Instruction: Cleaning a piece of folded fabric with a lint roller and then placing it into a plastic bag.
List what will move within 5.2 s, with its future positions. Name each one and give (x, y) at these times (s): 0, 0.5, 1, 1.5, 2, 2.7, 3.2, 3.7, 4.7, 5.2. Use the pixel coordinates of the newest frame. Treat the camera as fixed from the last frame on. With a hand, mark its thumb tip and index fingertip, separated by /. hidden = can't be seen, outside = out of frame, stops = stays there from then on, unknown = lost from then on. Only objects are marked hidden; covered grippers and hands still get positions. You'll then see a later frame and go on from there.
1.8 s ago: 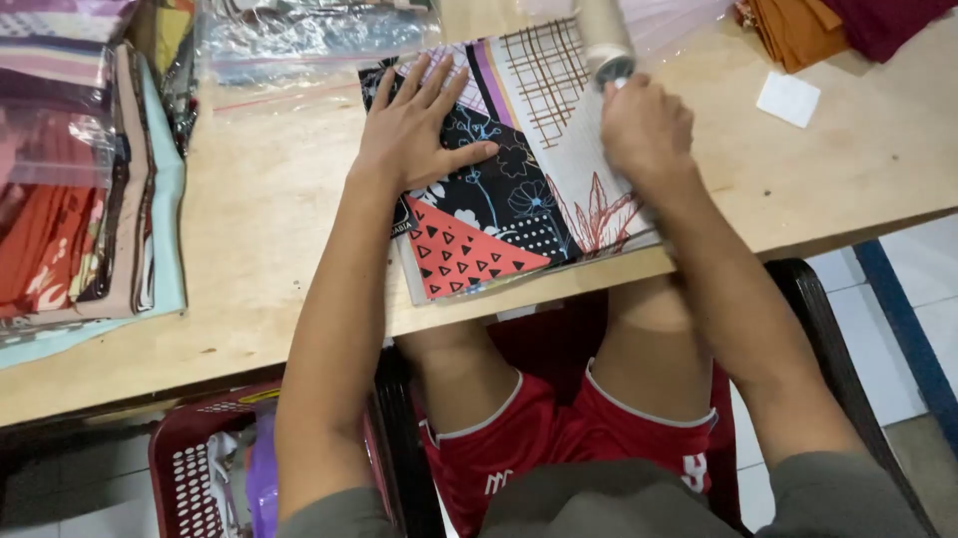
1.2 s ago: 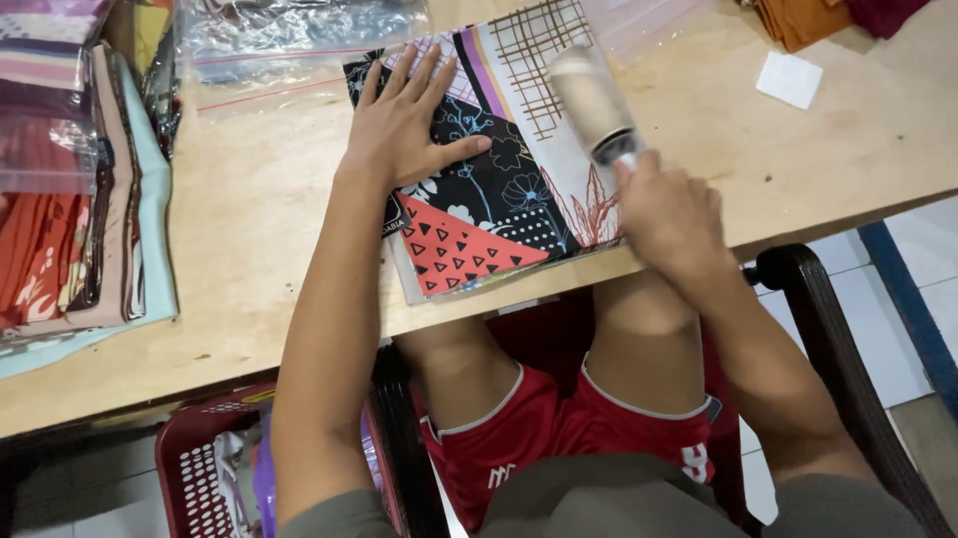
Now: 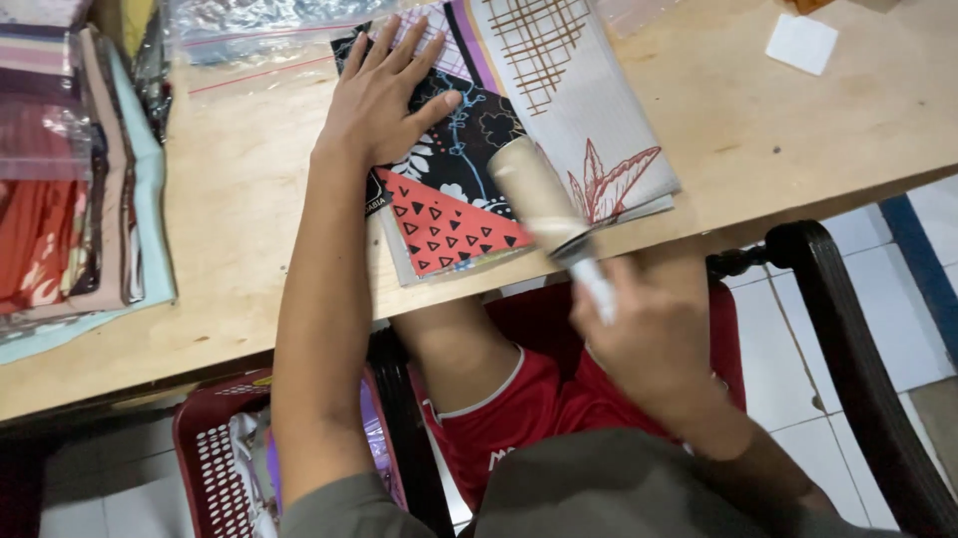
lint roller: (546, 209) (451, 247) (440, 152) (303, 96) outside (550, 6) (485, 145) (528, 178) (507, 167) (662, 86)
left hand: (458, 94)/(444, 31) (344, 59)/(341, 24) (281, 182)/(295, 184) (476, 274)/(467, 231) (487, 263)/(456, 217) (486, 261)/(454, 217) (372, 177)/(372, 133) (392, 158)/(384, 110) (439, 213)/(401, 120) (438, 220)/(393, 115)
right hand: (581, 294)/(607, 282) (494, 325)/(511, 287) (494, 236)/(506, 210) (371, 147)/(383, 131) outside outside (588, 134)/(561, 141) (626, 172)/(589, 157) (544, 248)/(568, 217) (661, 170)/(688, 167)

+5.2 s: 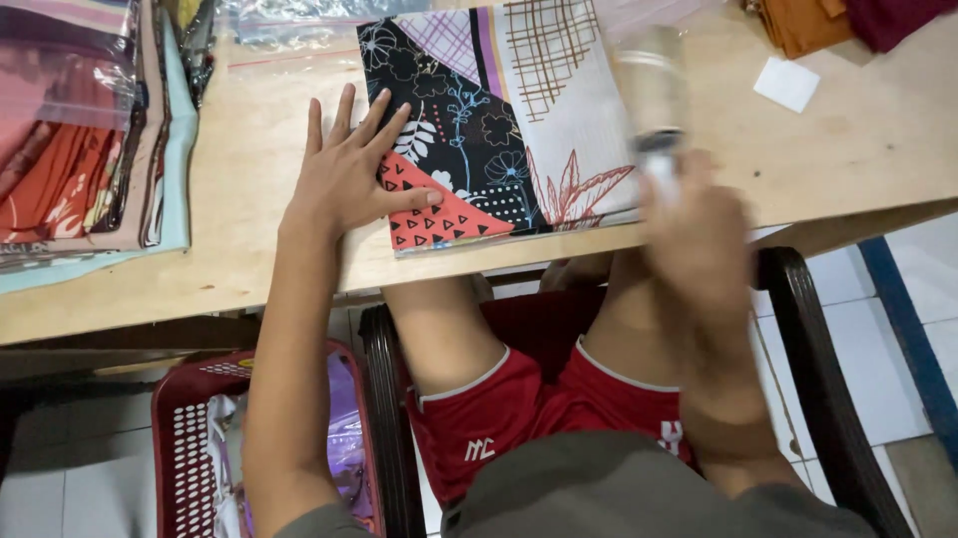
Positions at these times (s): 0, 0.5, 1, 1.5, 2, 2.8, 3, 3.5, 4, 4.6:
lint roller: (653, 102) (676, 56) (680, 14) (417, 48) (505, 98) (471, 170) (386, 207) (640, 164) (606, 51) outside
left hand: (436, 200)/(408, 103) (447, 203)/(411, 110) (437, 202)/(411, 108) (307, 87)/(297, 60) (236, 68)/(240, 49) (365, 104)/(378, 93) (374, 123)/(386, 110) (442, 185)/(431, 123) stops
right hand: (645, 178)/(671, 179) (661, 114)/(696, 106) (669, 64)/(698, 62) (427, 115)/(430, 85) (513, 171)/(533, 149) (498, 253)/(497, 218) (419, 294)/(416, 256) (647, 250)/(669, 220) (615, 119)/(622, 96) (680, 47)/(697, 41)

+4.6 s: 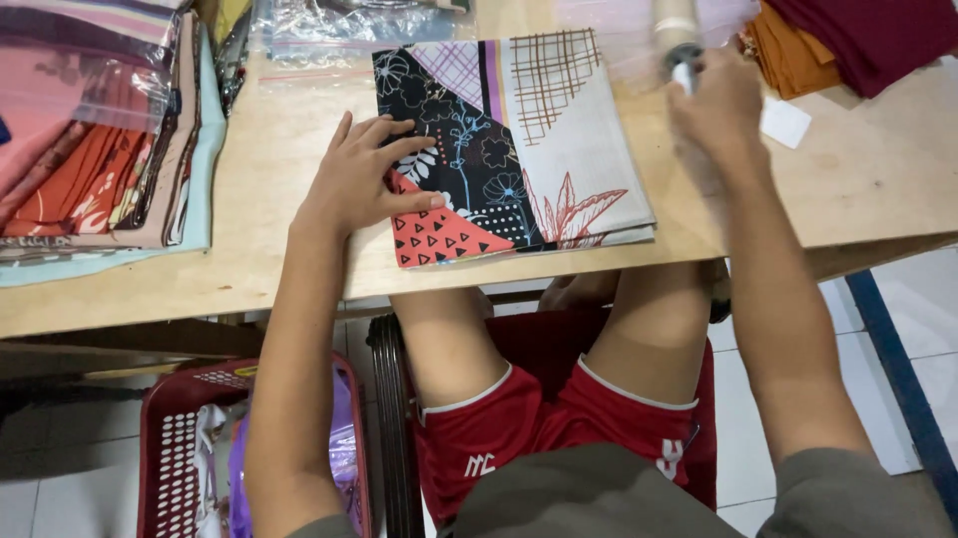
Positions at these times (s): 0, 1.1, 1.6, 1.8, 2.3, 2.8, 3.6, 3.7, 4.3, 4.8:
lint roller: (677, 30) (673, 38) (673, 38) (673, 38) (673, 38) (673, 38) (667, 34) (669, 28) (672, 45) (587, 123)
black, white and coral patterned fabric: (506, 148) (510, 146) (551, 115) (524, 133) (489, 156) (511, 188) (506, 134) (494, 141) stops
left hand: (442, 201)/(434, 141) (450, 138)/(430, 141) (404, 41)/outside unknown
right hand: (675, 79)/(692, 74) (503, 9)/(491, 20) unknown

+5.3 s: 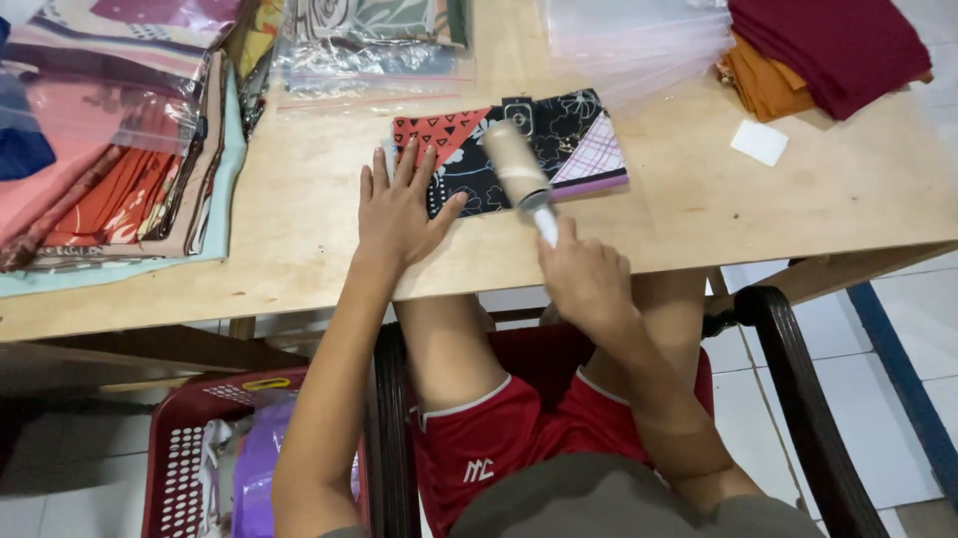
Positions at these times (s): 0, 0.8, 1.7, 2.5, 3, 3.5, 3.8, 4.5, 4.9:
lint roller: (519, 175) (598, 133) (369, 185) (611, 136) (649, 167) (644, 163) (616, 127) (359, 178) (443, 182)
left hand: (466, 198)/(432, 151) (465, 203)/(432, 155) (263, 165)/(249, 130) (456, 185)/(417, 133) (453, 190)/(411, 131) (458, 198)/(413, 136) (457, 198)/(411, 136) (292, 147)/(280, 114) (363, 140)/(356, 111)
right hand: (538, 240)/(562, 241) (606, 196)/(629, 199) (385, 260)/(374, 218) (615, 203)/(632, 177) (650, 240)/(668, 219) (643, 237)/(659, 206) (615, 197)/(631, 168) (384, 254)/(368, 223) (480, 265)/(473, 217)

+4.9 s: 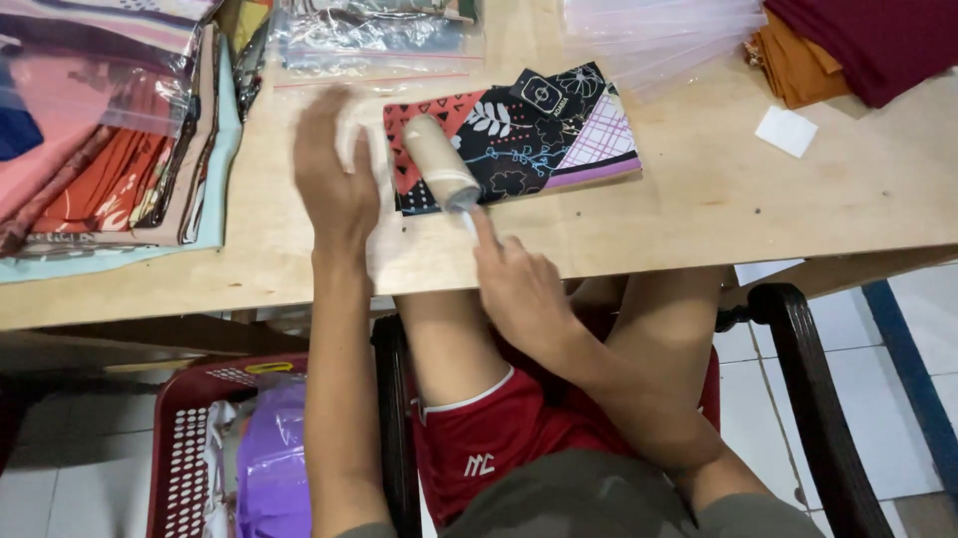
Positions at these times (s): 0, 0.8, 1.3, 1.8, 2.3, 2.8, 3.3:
lint roller: (445, 170) (496, 174) (500, 172) (504, 172) (517, 170) stops
smartphone: hidden hidden (692, 368) (678, 365) (669, 368) hidden hidden
left hand: (358, 125)/(351, 92) (494, 217)/(500, 163) (491, 208)/(503, 165) (502, 198)/(502, 169) (509, 192)/(511, 164) (504, 193)/(511, 161) (514, 209)/(495, 114)
right hand: (484, 257)/(477, 207) (657, 396)/(654, 393) (709, 374)/(718, 367) (695, 366)/(705, 359) (685, 363)/(685, 359) (716, 341)/(710, 349) (523, 237)/(537, 186)

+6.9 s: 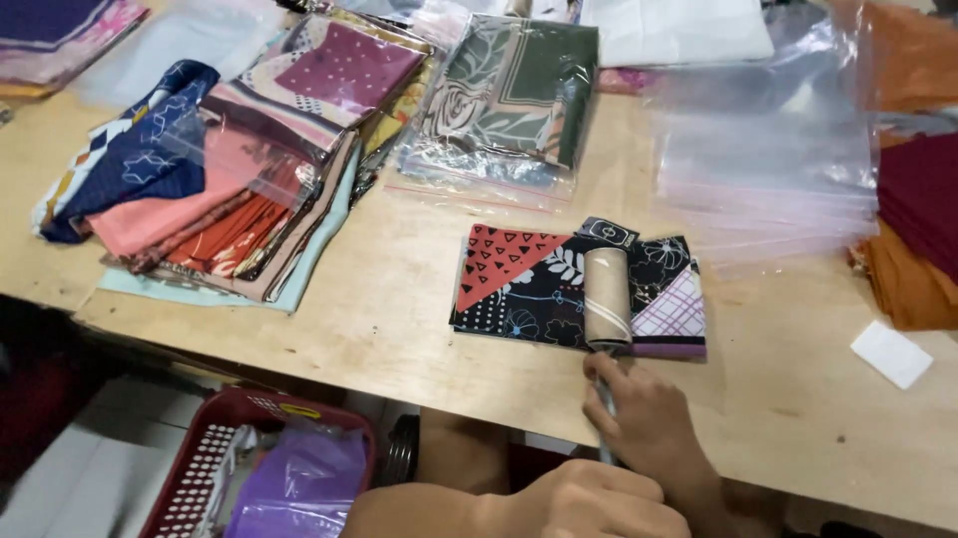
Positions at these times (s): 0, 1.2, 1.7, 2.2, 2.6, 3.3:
left hand: outside (516, 258)/(496, 225) (515, 250)/(501, 219) (514, 241)/(501, 217) (530, 237)/(513, 215) (528, 247)/(513, 217)
right hand: (590, 392)/(590, 377) (569, 384)/(583, 379) (601, 395)/(595, 362) (605, 392)/(606, 374) (606, 391)/(608, 371) (613, 376)/(642, 370)

